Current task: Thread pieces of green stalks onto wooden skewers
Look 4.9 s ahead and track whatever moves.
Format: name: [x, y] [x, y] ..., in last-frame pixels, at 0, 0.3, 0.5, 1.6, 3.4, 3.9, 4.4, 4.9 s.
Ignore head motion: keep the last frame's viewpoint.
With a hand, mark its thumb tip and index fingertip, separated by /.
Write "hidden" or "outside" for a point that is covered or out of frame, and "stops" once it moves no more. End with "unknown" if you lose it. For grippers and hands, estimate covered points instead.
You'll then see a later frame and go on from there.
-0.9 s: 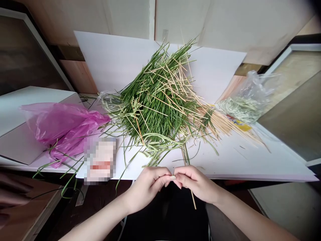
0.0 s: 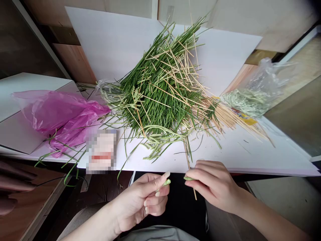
short green bean stalk: [189, 179] [190, 189] [188, 189] [192, 170] [186, 203] [188, 157] hidden hidden
green bean piece: [167, 182] [174, 202] [174, 204] [160, 149] hidden hidden hidden hidden
left hand: [172, 176]/[155, 197] [181, 190]/[160, 213] [184, 190]/[164, 215] [161, 151]/[158, 147] [187, 195]/[176, 215] unknown
right hand: [186, 177]/[189, 184] [179, 189]/[182, 196] [178, 189]/[184, 198] [185, 171]/[183, 172] [188, 195]/[187, 211] [184, 162]/[186, 170] [206, 122]/[207, 122] [212, 122]/[214, 119]

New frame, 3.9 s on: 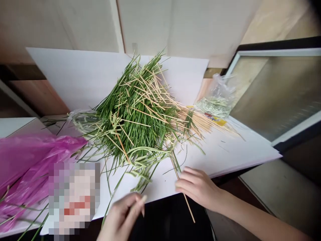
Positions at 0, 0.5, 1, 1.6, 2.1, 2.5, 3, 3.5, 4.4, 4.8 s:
long green bean stalk: hidden hidden hidden [145, 147] [141, 113] [157, 101] [223, 48] [189, 143] [159, 173] [161, 175]
right hand: [175, 186]/[179, 193] [188, 135]/[188, 134] [193, 133]/[194, 130] [155, 146]/[156, 142] [152, 111]/[150, 111] [178, 62]/[177, 60] outside [240, 111]/[242, 115] [159, 166]/[167, 181] [149, 185]/[159, 196]

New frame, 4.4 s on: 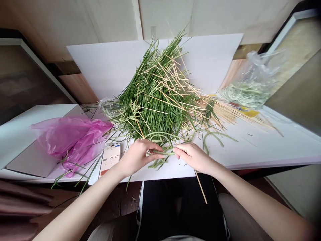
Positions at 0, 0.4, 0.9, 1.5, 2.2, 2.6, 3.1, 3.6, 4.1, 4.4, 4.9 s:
long green bean stalk: [173, 153] [175, 155] [174, 164] [196, 163] [171, 154] [171, 158] [174, 167] [196, 157] [174, 153] [172, 154] [169, 153]
left hand: [166, 154]/[164, 154] [165, 159]/[164, 160] [174, 171]/[168, 171] [175, 192]/[166, 221] [171, 157]/[170, 157] [173, 162]/[170, 158] [175, 166]/[171, 177] [168, 181]/[172, 202] [170, 154]/[167, 150] [172, 155]/[172, 158] [167, 155]/[167, 154]
right hand: [173, 148]/[180, 161] [163, 161]/[172, 172] [169, 169]/[178, 178] [198, 162]/[191, 168] [168, 158]/[159, 143] [172, 157]/[175, 166] [176, 165]/[179, 174] [194, 160]/[189, 164] [180, 158]/[167, 146] [175, 155]/[166, 153] [173, 152]/[170, 157]

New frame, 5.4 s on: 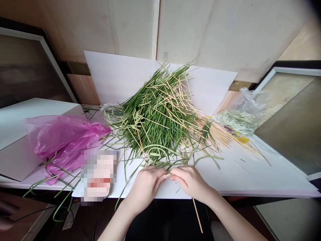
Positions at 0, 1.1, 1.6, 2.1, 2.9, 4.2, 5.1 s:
long green bean stalk: [170, 175] [172, 168] [171, 169] [173, 173] [179, 174] [173, 171] [171, 174]
left hand: [169, 174]/[163, 185] [172, 170]/[170, 165] [170, 172]/[170, 171] [172, 168]/[170, 183] [158, 161]/[157, 162] [174, 171]/[173, 185] [171, 175]/[167, 172]
right hand: [171, 172]/[177, 184] [171, 172]/[164, 157] [174, 167]/[176, 178] [176, 170]/[181, 182] [177, 174]/[177, 175] [174, 170]/[179, 181] [171, 175]/[166, 177]

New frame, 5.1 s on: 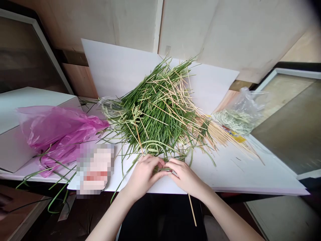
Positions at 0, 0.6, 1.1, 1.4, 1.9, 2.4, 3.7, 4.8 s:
long green bean stalk: [168, 170] [172, 170] [169, 169] [172, 169] [191, 175] [170, 170] [172, 176] [174, 177]
left hand: [168, 171]/[164, 167] [168, 168]/[167, 169] [168, 170]/[169, 173] [171, 169]/[168, 180] [169, 165]/[163, 181] [172, 172]/[167, 163] [173, 178]/[169, 179] [152, 153]/[148, 144]
right hand: [167, 171]/[163, 172] [168, 177]/[163, 166] [172, 166]/[174, 179] [175, 166]/[178, 178] [189, 171]/[186, 176] [169, 172]/[164, 163] [173, 173]/[176, 186] [173, 175]/[174, 180]

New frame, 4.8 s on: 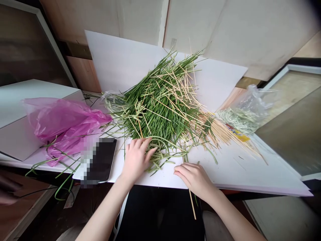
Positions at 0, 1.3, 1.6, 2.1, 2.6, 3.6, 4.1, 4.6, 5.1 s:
long green bean stalk: [176, 171] [169, 166] [169, 166] [168, 169] [171, 169] [182, 175] [171, 174] [167, 169] [174, 171]
left hand: [154, 148]/[151, 139] [173, 168]/[164, 180] [167, 163]/[163, 173] [172, 171]/[170, 174] [171, 171]/[170, 177] [163, 154]/[161, 160] [176, 176]/[172, 176] [170, 173]/[169, 169] [175, 166]/[170, 181]
right hand: [175, 169]/[175, 175] [167, 171]/[158, 153] [164, 173]/[161, 161] [169, 169]/[176, 182] [171, 164]/[177, 180] [181, 172]/[183, 178] [169, 178]/[163, 156] [173, 169]/[175, 179] [177, 169]/[179, 182]

